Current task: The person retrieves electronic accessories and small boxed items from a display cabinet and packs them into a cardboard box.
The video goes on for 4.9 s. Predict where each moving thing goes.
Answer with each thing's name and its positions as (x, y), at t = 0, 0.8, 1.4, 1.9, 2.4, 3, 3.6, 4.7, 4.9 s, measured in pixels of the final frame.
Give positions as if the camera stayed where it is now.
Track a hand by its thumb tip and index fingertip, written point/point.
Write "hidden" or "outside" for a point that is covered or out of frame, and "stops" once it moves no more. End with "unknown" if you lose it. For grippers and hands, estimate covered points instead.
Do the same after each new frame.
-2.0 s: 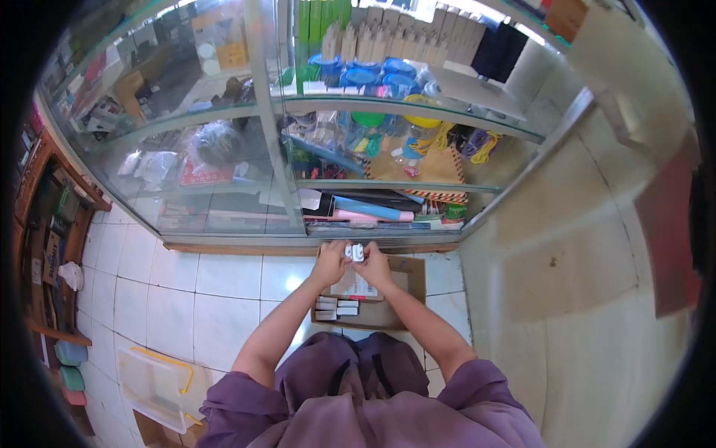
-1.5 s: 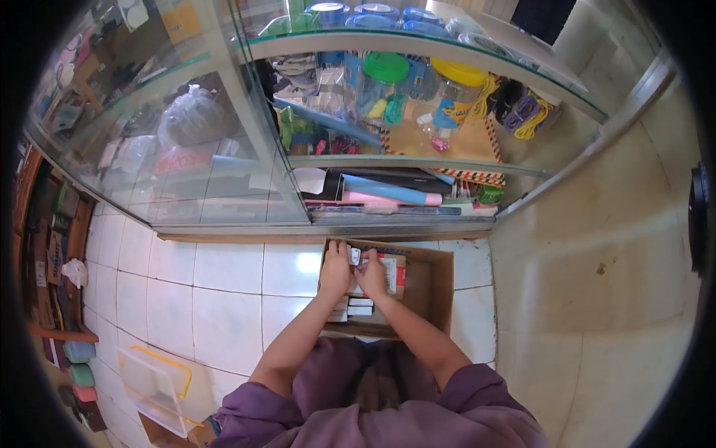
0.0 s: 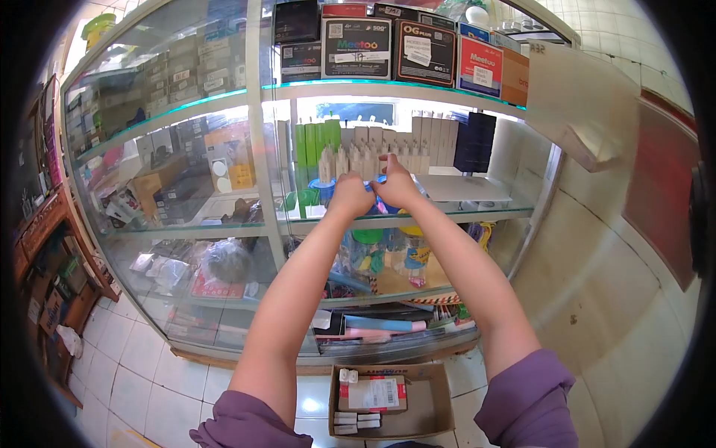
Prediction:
pair of small white bottles: (362, 162) (362, 162) (370, 167) (378, 174) (413, 222) (385, 375) (375, 382) (366, 375) (367, 376)
left hand: (373, 192)/(359, 184) (372, 197)/(356, 177) (381, 199)/(351, 165) (369, 194)/(362, 176) (392, 241)/(386, 222) (378, 384)/(374, 370) (374, 392)/(364, 386) (363, 386)/(358, 385) (368, 396)/(363, 393)
right hand: (372, 182)/(381, 159) (365, 186)/(376, 156) (371, 180)/(383, 159) (380, 191)/(388, 173) (410, 245)/(414, 213) (389, 381)/(392, 365) (379, 391)/(386, 378) (372, 387)/(378, 377) (375, 398)/(379, 385)

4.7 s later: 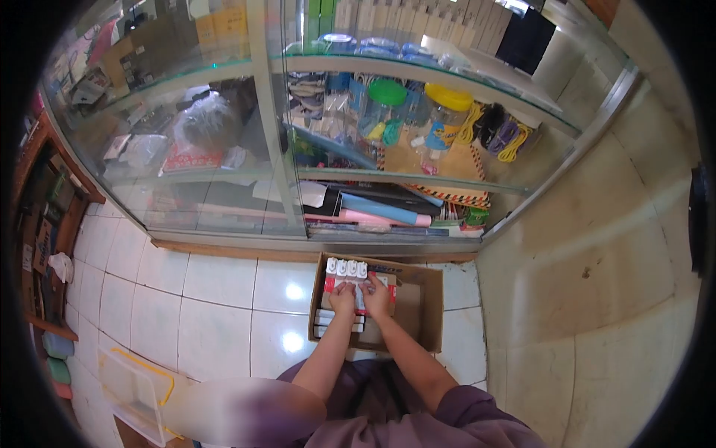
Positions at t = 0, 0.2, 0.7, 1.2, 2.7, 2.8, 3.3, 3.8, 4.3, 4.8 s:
pair of small white bottles: (355, 12) (355, 12) (355, 12) (355, 12) (375, 20) (382, 24) (416, 161) (381, 308) (386, 299) (382, 279)
left hand: (351, 282)/(346, 280) (355, 295)/(349, 290) (410, 155)/(402, 118) (357, 19)/(328, 10) (361, 28)/(356, 21) (369, 30)/(360, 22) (391, 200)/(378, 169) (375, 311)/(366, 300) (377, 309)/(371, 297) (371, 291)/(360, 284)
right hand: (361, 285)/(369, 273) (362, 299)/(369, 285) (418, 175)/(418, 160) (385, 27)/(397, 14) (379, 42)/(386, 29) (385, 45)/(396, 34) (415, 202)/(440, 175) (380, 315)/(393, 303) (385, 308)/(394, 298) (385, 292)/(390, 284)

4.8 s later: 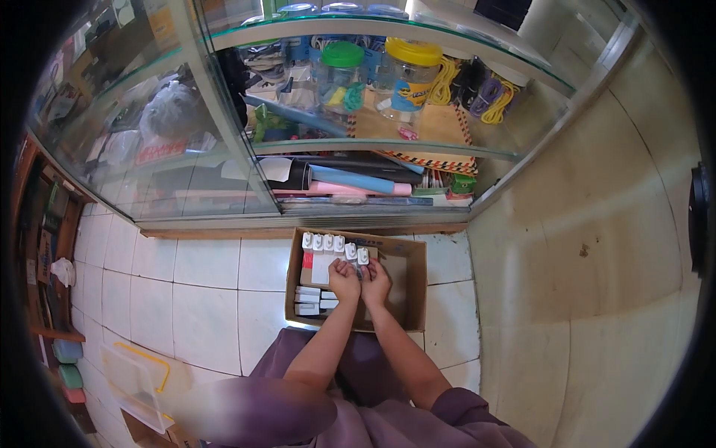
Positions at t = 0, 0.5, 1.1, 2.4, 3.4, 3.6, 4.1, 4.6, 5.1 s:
pair of small white bottles: outside outside outside outside outside outside (331, 21) (340, 258) (326, 278)
left hand: (349, 266)/(338, 259) (345, 258)/(325, 257) (341, 274)/(326, 267) outside outside outside (304, 44)/(303, 14) (330, 282)/(324, 258) (322, 292)/(314, 274)
right hand: (363, 267)/(369, 259) (360, 258)/(366, 250) (353, 274)/(365, 261) outside outside outside (334, 41)/(361, 6) (345, 285)/(359, 254) (331, 288)/(337, 270)

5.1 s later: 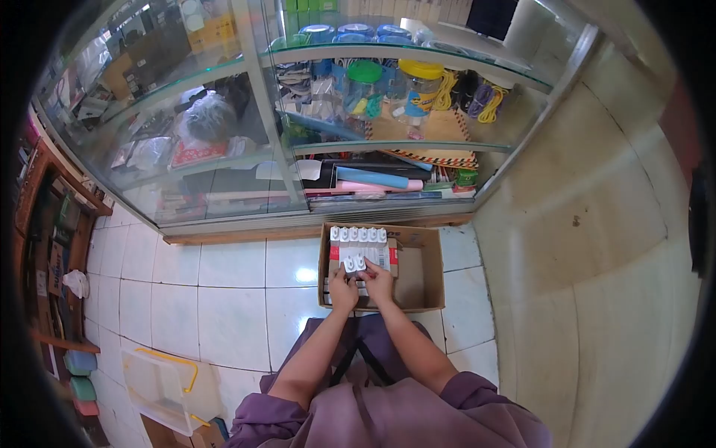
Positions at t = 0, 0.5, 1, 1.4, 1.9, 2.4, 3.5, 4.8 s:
pair of small white bottles: (355, 264) (349, 260) (340, 251) stops
pair of small white bottles: (363, 0) (363, 0) (363, 0) (363, 0) (363, 0) (363, 0) outside (368, 15)
left hand: (351, 278)/(344, 261) (359, 278)/(344, 270) (353, 265)/(336, 258) (349, 265)/(335, 257) (356, 233)/(359, 223) (360, 30)/(366, 18) (358, 21)/(335, 5) (347, 41)/(344, 9)
right hand: (359, 274)/(364, 257) (357, 273)/(359, 263) (349, 262)/(351, 255) (350, 260)/(350, 253) (367, 215)/(364, 208) (400, 31)/(398, 20) (363, 1)/outside (373, 25)/(386, 11)

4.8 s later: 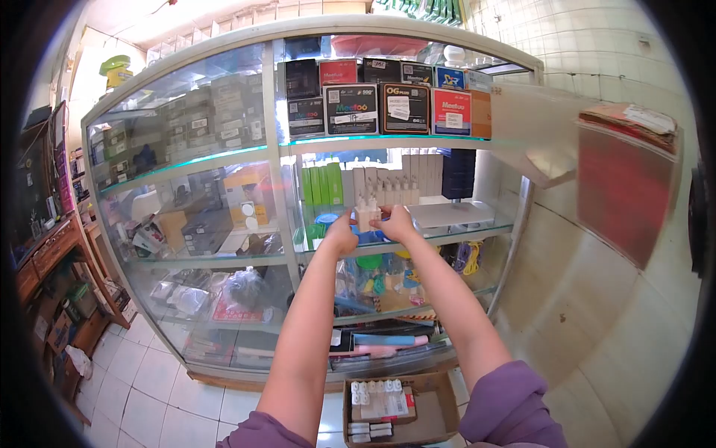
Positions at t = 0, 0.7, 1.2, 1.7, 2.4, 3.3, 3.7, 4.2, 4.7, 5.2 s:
pair of small white bottles: (367, 215) (399, 347) (392, 411) (381, 407) (378, 399) stops
left hand: (355, 239)/(349, 211) (393, 360)/(384, 345) (392, 421)/(381, 411) (379, 419)/(371, 410) (377, 411)/(376, 407) (376, 425)/(375, 419) (383, 420)/(377, 411) (387, 364)/(390, 355) (379, 207)/(368, 192) (367, 220)/(353, 201)
right hand: (371, 225)/(379, 209) (401, 359)/(411, 337) (394, 420)/(401, 406) (385, 416)/(390, 403) (386, 408)/(389, 400) (388, 423)/(386, 415) (387, 419)/(385, 407) (401, 363)/(398, 358) (389, 208)/(388, 198) (378, 215)/(383, 192)

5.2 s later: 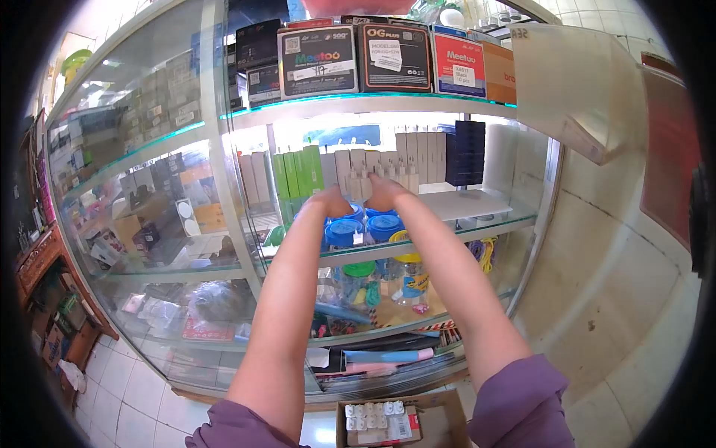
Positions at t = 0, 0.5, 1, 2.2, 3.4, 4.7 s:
pair of small white bottles: (359, 186) (346, 187) (349, 201) (410, 440) (396, 422) outside
left hand: (353, 215)/(335, 191) (346, 212)/(324, 184) (348, 218)/(333, 193) outside/(394, 441) (391, 433)/(380, 437) (403, 256)/(397, 247)
right hand: (368, 209)/(373, 179) (359, 201)/(360, 180) (356, 225)/(360, 208) outside/(417, 430) (401, 429)/(408, 419) (432, 247)/(431, 234)

